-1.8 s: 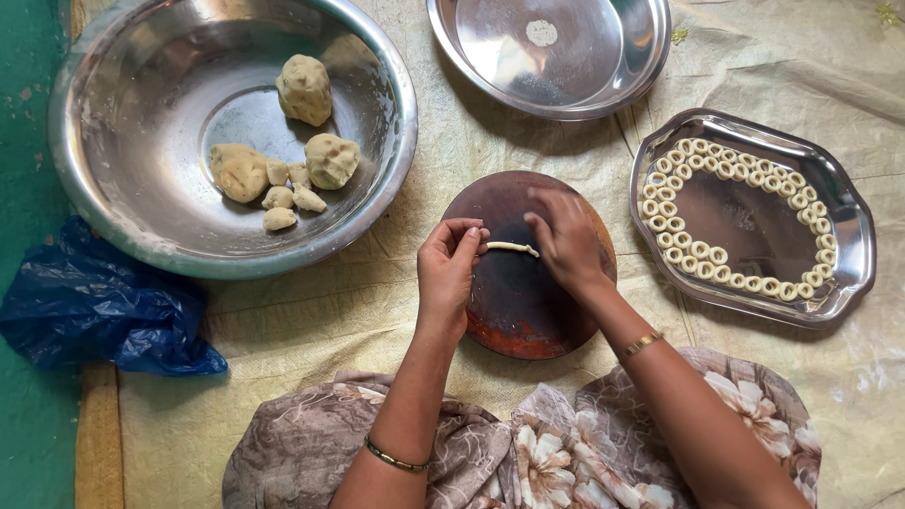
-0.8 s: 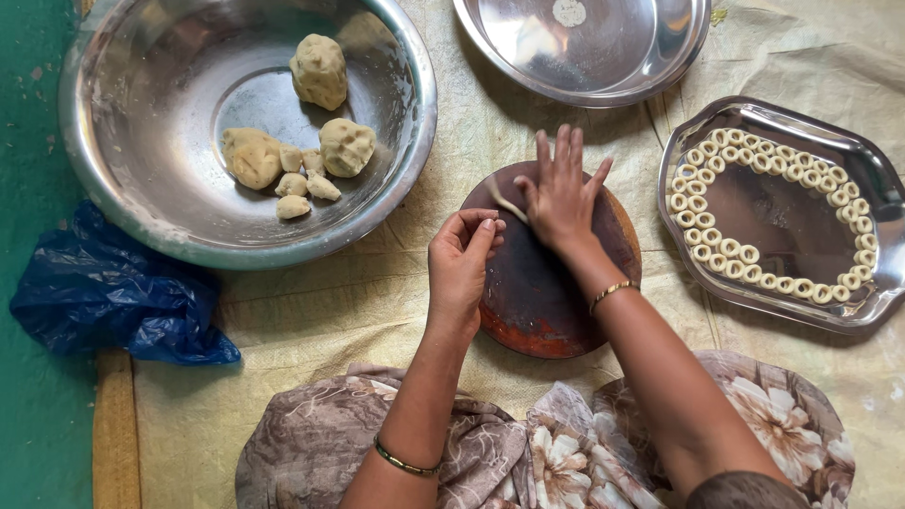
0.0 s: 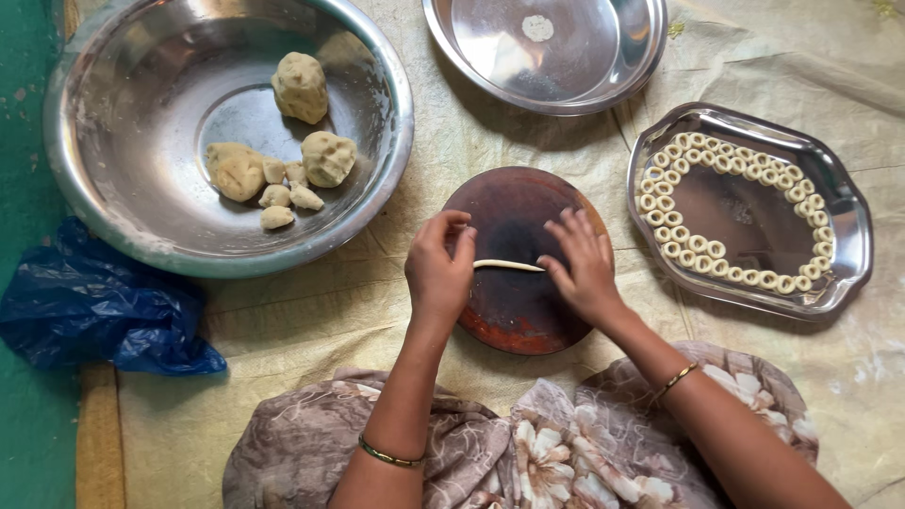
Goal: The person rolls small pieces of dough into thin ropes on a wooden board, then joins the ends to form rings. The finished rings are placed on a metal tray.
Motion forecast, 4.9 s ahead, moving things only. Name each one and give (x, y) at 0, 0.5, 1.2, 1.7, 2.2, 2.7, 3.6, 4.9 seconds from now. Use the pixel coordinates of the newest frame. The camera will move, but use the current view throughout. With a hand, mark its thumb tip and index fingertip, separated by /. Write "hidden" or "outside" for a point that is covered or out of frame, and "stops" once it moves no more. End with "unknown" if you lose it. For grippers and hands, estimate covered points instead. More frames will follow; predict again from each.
thin pale dough piece: (506, 264) (511, 264) (523, 265) (521, 269) (528, 266) (535, 266) (514, 268) (537, 264)
left hand: (468, 234)/(465, 223) (477, 258)/(482, 257) (495, 275)/(496, 260) (489, 270)/(491, 261) (487, 265)/(490, 251) (501, 253)/(503, 243) (492, 251)/(491, 240) (522, 270)/(518, 258)
right hand: (542, 260)/(549, 223) (535, 267)/(540, 259) (552, 262)/(553, 254) (549, 270)/(552, 263) (565, 257)/(568, 253) (598, 232)/(588, 241) (532, 276)/(527, 251) (563, 266)/(562, 249)

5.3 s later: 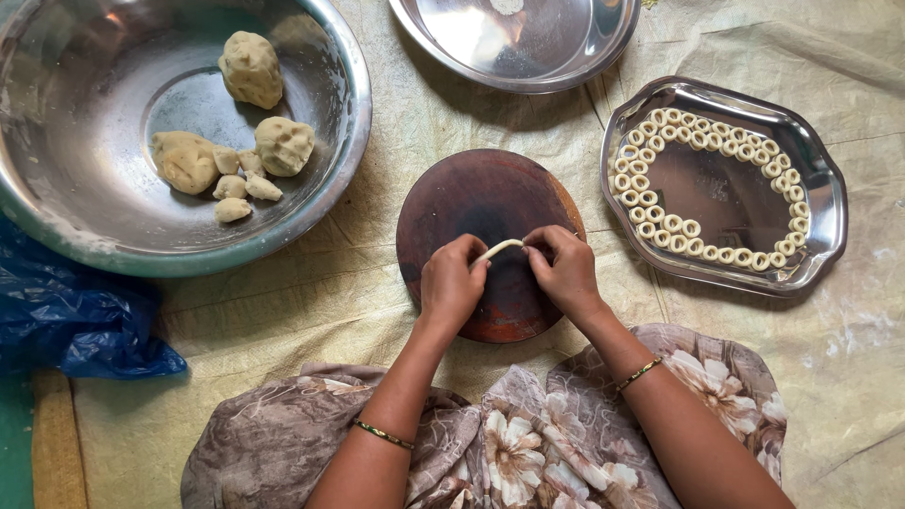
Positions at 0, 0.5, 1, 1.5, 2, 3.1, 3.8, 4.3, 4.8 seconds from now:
thin pale dough piece: (502, 245) (496, 231) (500, 229) (504, 239) (505, 248) (500, 241) (499, 248) (501, 267) (497, 265)
left hand: (484, 260)/(482, 254) (488, 240)/(488, 230) (488, 241)/(489, 229) (499, 247)/(497, 231) (493, 246)/(493, 232) (489, 245)/(482, 227) (489, 242)/(486, 229) (494, 257)/(492, 240) (488, 252)/(493, 240)
right hand: (528, 249)/(529, 244) (511, 258)/(506, 247) (507, 253)/(508, 244) (506, 247)/(518, 224) (527, 241)/(532, 223) (504, 257)/(513, 248) (514, 249)/(511, 238) (505, 261)/(500, 253) (507, 266)/(499, 245)

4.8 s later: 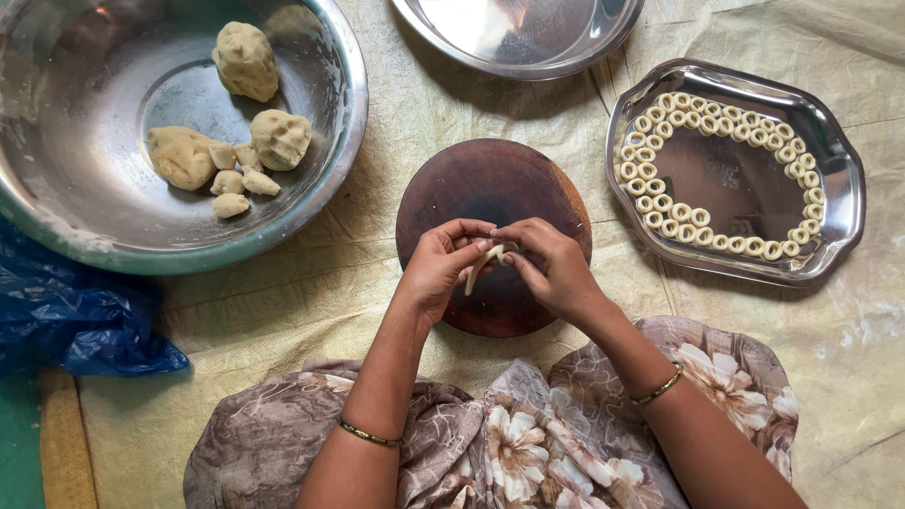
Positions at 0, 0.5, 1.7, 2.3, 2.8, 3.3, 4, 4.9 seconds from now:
thin pale dough piece: (496, 254) (507, 260) (517, 245) (511, 246) (495, 234) (492, 230) (494, 232) (486, 212)
left hand: (488, 242)/(493, 230) (498, 254)/(499, 257) (460, 236)/(454, 236) (507, 248)/(501, 235) (492, 233)/(491, 236) (482, 224)/(491, 233) (490, 228)/(493, 233) (492, 233)/(489, 216)
right hand: (507, 256)/(498, 235) (511, 261)/(504, 249) (527, 238)/(517, 229) (523, 235)/(510, 232) (523, 231)/(516, 221) (524, 228)/(517, 220) (507, 237)/(497, 228) (519, 225)/(512, 210)

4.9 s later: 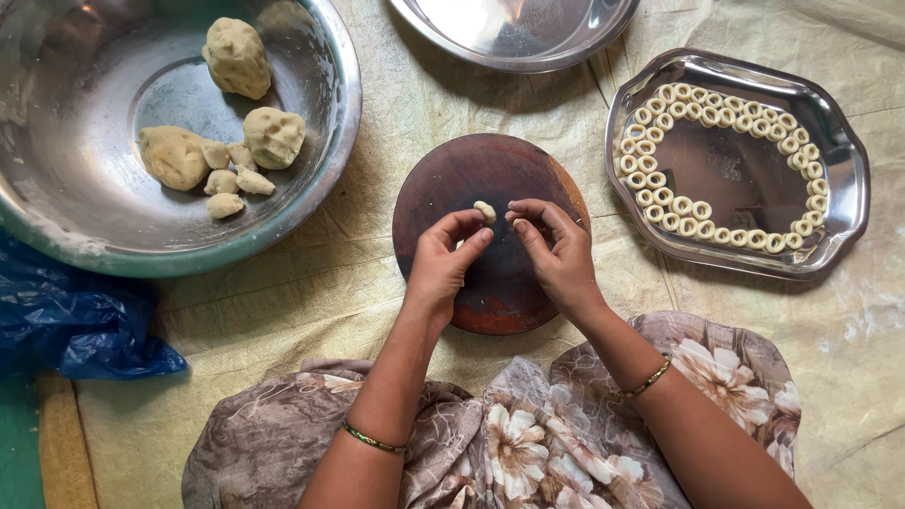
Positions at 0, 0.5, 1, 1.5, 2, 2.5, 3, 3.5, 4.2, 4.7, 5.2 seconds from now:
thin pale dough piece: (485, 212) (505, 225) (496, 241) (498, 250) (495, 244) (497, 232) (496, 235) (479, 223) (498, 229) (497, 241) (480, 233)
left hand: (491, 232)/(488, 215) (500, 232)/(502, 238) (496, 238)/(493, 242) (493, 230)/(501, 250) (493, 236)/(497, 242) (489, 232)/(496, 232) (493, 239)/(497, 233) (490, 237)/(488, 224) (492, 236)/(499, 232) (488, 232)/(497, 239) (471, 218)/(483, 227)
right hand: (518, 224)/(511, 209) (518, 224)/(511, 218) (513, 232)/(504, 215) (507, 246)/(501, 237) (529, 226)/(516, 207) (520, 232)/(513, 218) (521, 230)/(512, 220) (522, 228)/(513, 218) (526, 225)/(515, 219) (517, 236)/(507, 217) (496, 260)/(488, 209)

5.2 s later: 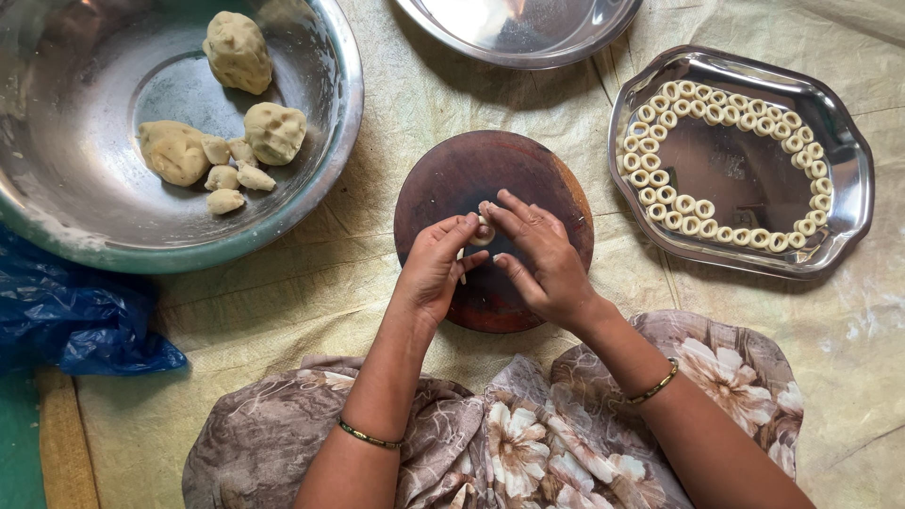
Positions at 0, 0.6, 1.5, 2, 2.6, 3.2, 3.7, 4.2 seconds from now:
thin pale dough piece: (482, 230) (505, 214) (496, 238) (498, 238) (585, 202) hidden hidden hidden
short dough strand: (461, 271) hidden hidden hidden hidden (469, 252) stops
left hand: (473, 215)/(484, 224) (481, 214)/(506, 213) (495, 231)/(497, 226) (498, 228)/(500, 229) (499, 231)/(490, 213) (509, 242)/(495, 216) (509, 246)/(500, 222) (507, 245)/(504, 229)
right hand: (498, 257)/(490, 206) (512, 232)/(529, 196) (513, 236)/(513, 211) (506, 241)/(504, 224) (604, 201)/(602, 192) (740, 222)/(751, 217) (736, 220)/(744, 217) (738, 218)/(740, 216)

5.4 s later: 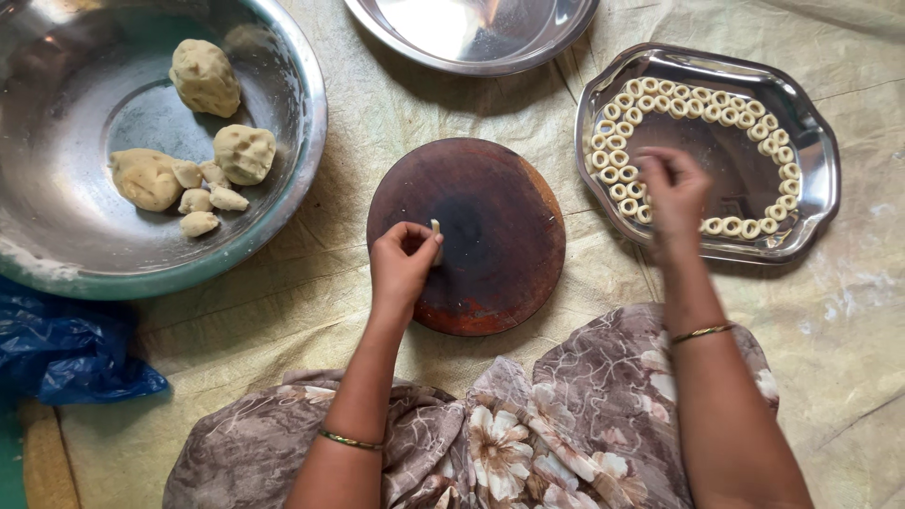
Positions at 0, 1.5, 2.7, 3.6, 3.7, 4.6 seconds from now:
left hand: (441, 231)/(435, 236) (422, 235)/(508, 214) (409, 237)/(490, 187) (424, 224)/(420, 212) stops
right hand: (640, 160)/(643, 152) (470, 247)/(502, 153) (408, 345)/(397, 240) (435, 258)/(432, 236) (435, 254)/(434, 233) (469, 214)/(473, 195)

